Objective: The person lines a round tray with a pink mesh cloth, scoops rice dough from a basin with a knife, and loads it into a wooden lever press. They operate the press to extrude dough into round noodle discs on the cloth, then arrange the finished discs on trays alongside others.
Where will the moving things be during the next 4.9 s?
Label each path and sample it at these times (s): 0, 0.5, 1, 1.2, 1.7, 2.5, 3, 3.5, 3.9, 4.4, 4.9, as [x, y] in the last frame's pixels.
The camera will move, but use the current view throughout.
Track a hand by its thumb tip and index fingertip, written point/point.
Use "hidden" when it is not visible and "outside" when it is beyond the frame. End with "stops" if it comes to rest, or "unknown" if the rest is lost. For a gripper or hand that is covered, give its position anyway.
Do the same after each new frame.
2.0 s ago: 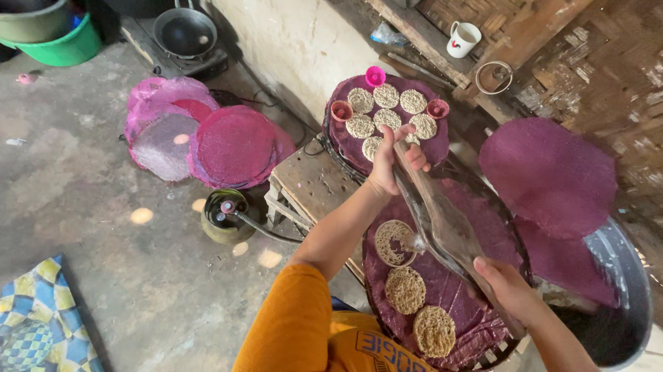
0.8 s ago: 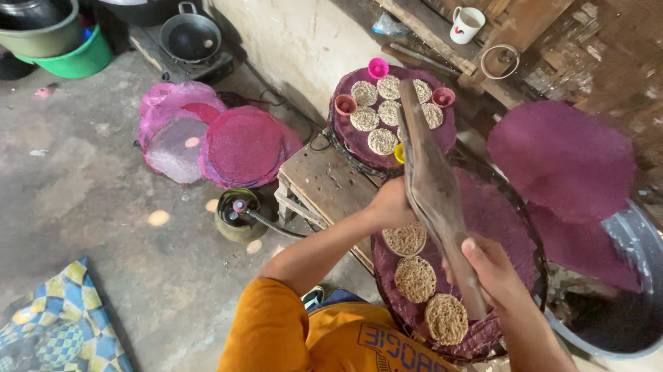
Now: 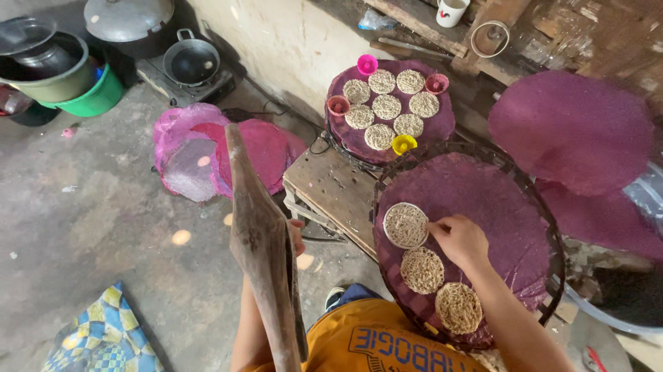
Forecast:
wooden press handle with white plunger: [259, 238] [263, 230] [254, 219] [260, 209] [303, 214] outside outside [649, 289] [634, 293] [624, 303] outside
wooden press handle with metal barrel: [291, 258] [292, 256] [278, 243] [281, 232] [317, 250] [605, 276] [633, 238] [576, 273] [560, 285] [551, 306] [595, 305]
white ring mold: [406, 225] [409, 226] [491, 285] [492, 296] [489, 294] [489, 294] [489, 294] [489, 294] [489, 294] hidden hidden
wooden-handled knife: hidden hidden hidden hidden hidden hidden [647, 304] [648, 301] outside [653, 297] outside
round woven tray lined with purple cloth: [466, 244] [466, 244] [466, 244] [466, 244] [452, 245] [438, 238] stops
left hand: [285, 222]/[291, 226] [295, 228]/[294, 240] [278, 222]/[278, 227] [288, 210]/[289, 213] [338, 225]/[328, 215] [583, 271]/[575, 260] [646, 224]/outside [598, 276]/[590, 262] [586, 263]/[566, 256] [568, 271]/[553, 268] [609, 280]/[598, 272]
right hand: [429, 226]/[436, 230] [433, 226]/[439, 227] [518, 295]/[526, 295] [516, 309]/[523, 310] [527, 302]/[534, 304] outside outside [628, 301]/[625, 300] [656, 281]/[650, 275] [645, 310]/[631, 301] [660, 298]/[653, 291]

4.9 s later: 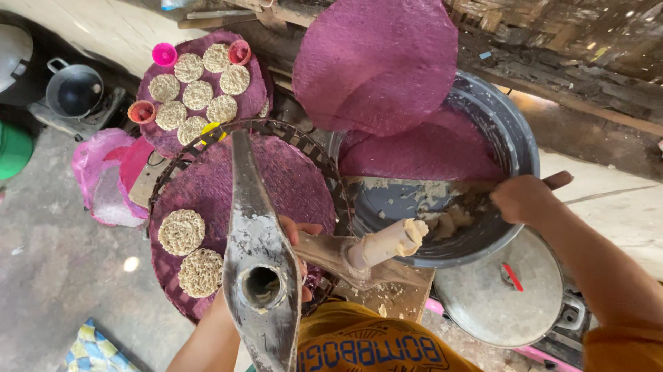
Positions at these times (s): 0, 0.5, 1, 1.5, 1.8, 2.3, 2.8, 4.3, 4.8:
wooden press handle with white plunger: [357, 261] [359, 259] [353, 258] [347, 266] [345, 267] [360, 259] [356, 257] [392, 236] [388, 233]
wooden press handle with metal barrel: [261, 286] [273, 281] [274, 279] [269, 291] [273, 290] [292, 277] [297, 266] [376, 191] [368, 192]
wooden-handled knife: [508, 196] [495, 214] [508, 190] [497, 208] [518, 200] [506, 189] [517, 196] [465, 180] [468, 163]
left hand: [274, 256]/[293, 243] [285, 256]/[306, 230] [281, 261]/[308, 228] [282, 274]/[307, 236] [291, 284]/[308, 236] [310, 295]/[319, 229] [308, 292]/[313, 222] [379, 197]/[375, 171] [374, 193]/[369, 175]
right hand: [509, 211]/[507, 205] [495, 226]/[487, 221] [500, 200]/[499, 195] [498, 218]/[492, 216] [513, 213]/[509, 210] [499, 199]/[495, 194] [497, 203]/[503, 196] [500, 180]/[498, 163] [484, 188]/[506, 172]

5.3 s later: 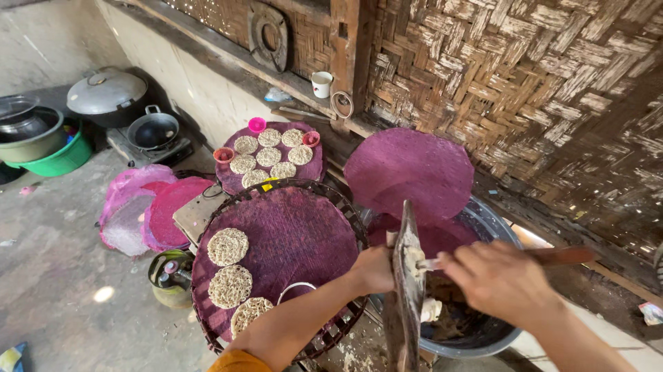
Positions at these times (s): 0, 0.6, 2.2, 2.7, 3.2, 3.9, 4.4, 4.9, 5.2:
wooden press handle with white plunger: [399, 315] [407, 285] hidden hidden [175, 266] [104, 327] [283, 274] [342, 292] [343, 279]
wooden press handle with metal barrel: [410, 274] [386, 235] hidden hidden [149, 297] [162, 332] [247, 291] [289, 331] [304, 312]
wooden-handled knife: [497, 259] [455, 295] hidden hidden hidden hidden hidden hidden hidden
round woven tray lined with purple cloth: [282, 271] [282, 271] [282, 271] [282, 271] [282, 271] [308, 267] [294, 269] stops
left hand: [404, 283]/[396, 267] [391, 235]/[389, 228] unknown
right hand: [464, 267]/[449, 256] [443, 285]/[454, 274] [189, 268]/[193, 267] [228, 242]/[231, 243] [329, 242]/[330, 245] [381, 297]/[381, 303] [380, 347]/[356, 346] [375, 345]/[344, 365] [390, 319]/[351, 348]

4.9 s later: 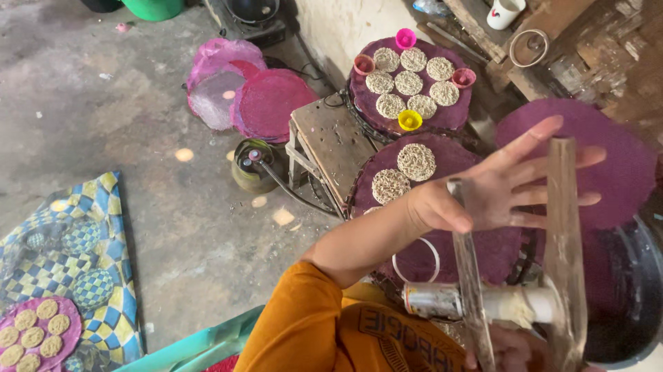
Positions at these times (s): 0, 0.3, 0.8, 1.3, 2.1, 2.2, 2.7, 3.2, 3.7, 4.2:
wooden press handle with white plunger: [565, 295] [536, 269] [490, 264] [488, 247] [472, 263] [478, 268] [421, 222] [334, 219] [342, 220] [345, 215]
wooden press handle with metal barrel: [468, 300] [467, 279] [446, 271] [455, 253] [444, 268] [449, 275] [393, 203] [366, 275] [307, 164] [307, 160]
white ring mold: [415, 260] [415, 260] [415, 260] [415, 260] [415, 260] [415, 260] [415, 260] [411, 265] [412, 264] [426, 225]
left hand: [471, 226]/[548, 122] [472, 202]/[503, 134] [405, 152]/[435, 158] [417, 130]/[439, 138] [411, 147]/[429, 162] [413, 150]/[436, 163] [424, 237]/[426, 204] [353, 223]/[348, 185] [354, 234]/[351, 193] [356, 234]/[351, 190]
right hand: [534, 339]/[460, 328] [574, 328]/[480, 321] [525, 313]/[487, 301] [512, 295]/[486, 298] [487, 320]/[485, 296] [505, 329]/[497, 304] [457, 267]/[443, 254] [432, 269]/[438, 274] [433, 270]/[440, 276] [449, 234]/[456, 239]

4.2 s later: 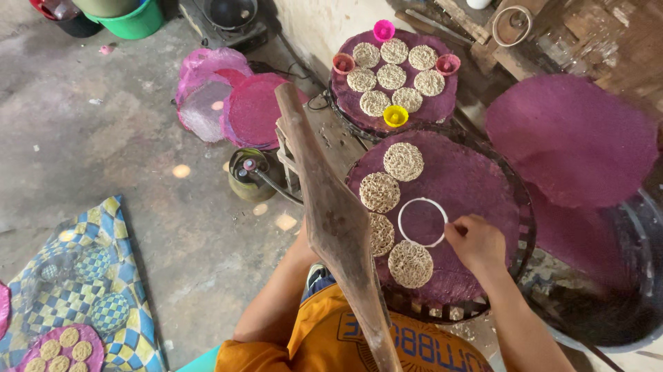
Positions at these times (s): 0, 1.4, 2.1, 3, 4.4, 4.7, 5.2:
wooden press handle with white plunger: [337, 222] [480, 196] [445, 180] [452, 181] [611, 258] [564, 266] [510, 250]
wooden press handle with metal barrel: [292, 170] [447, 212] [426, 192] hidden [483, 207] [457, 217] [423, 217]
left hand: [350, 241]/[340, 195] [388, 78]/[437, 76] [366, 67]/[407, 68] [357, 63]/[422, 55] [535, 261]/[548, 218] [489, 250]/[495, 220] [458, 245]/[455, 220]
right hand: [448, 228]/[455, 231] [510, 221]/[483, 242] [479, 210]/[473, 238] [473, 228]/[479, 228] [651, 323]/outside [541, 315]/[537, 308] [620, 321]/[615, 317]

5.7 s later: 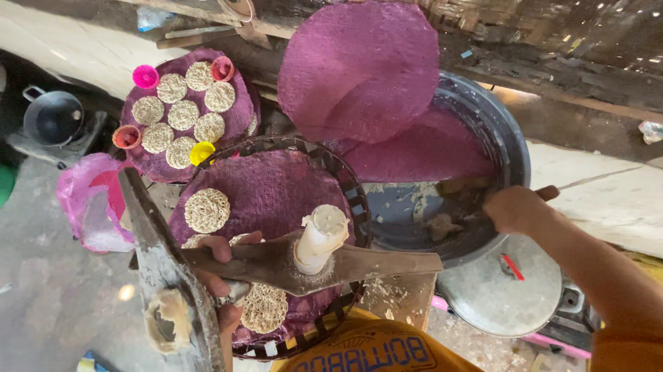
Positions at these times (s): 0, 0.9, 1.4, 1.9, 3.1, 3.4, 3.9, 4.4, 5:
wooden press handle with white plunger: [311, 263] [401, 248] [397, 251] [393, 264] [389, 247] [386, 248] [387, 245] [392, 249] [400, 220]
wooden press handle with metal barrel: [169, 320] [386, 215] [405, 207] [371, 204] [402, 200] [367, 190] [377, 180] [405, 196] [388, 168]
wooden-handled knife: [497, 207] [525, 198] [539, 231] [510, 216] [514, 217] [509, 186] [506, 207] [518, 227] [477, 207]
left hand: [241, 308]/[223, 286] [386, 236]/[384, 206] [399, 227]/[393, 193] [383, 217]/[387, 184] [396, 218]/[388, 193] [380, 202]/[383, 175] [387, 197]/[393, 166] [401, 216]/[394, 196] [395, 178]/[393, 156]
right hand: [500, 221]/[499, 218] [560, 218]/[540, 201] [493, 253]/[462, 210] [566, 226]/[568, 197] [444, 240]/[438, 221] [514, 188]/[540, 173] [493, 214]/[522, 196] [452, 236]/[434, 219] [480, 215]/[494, 200]

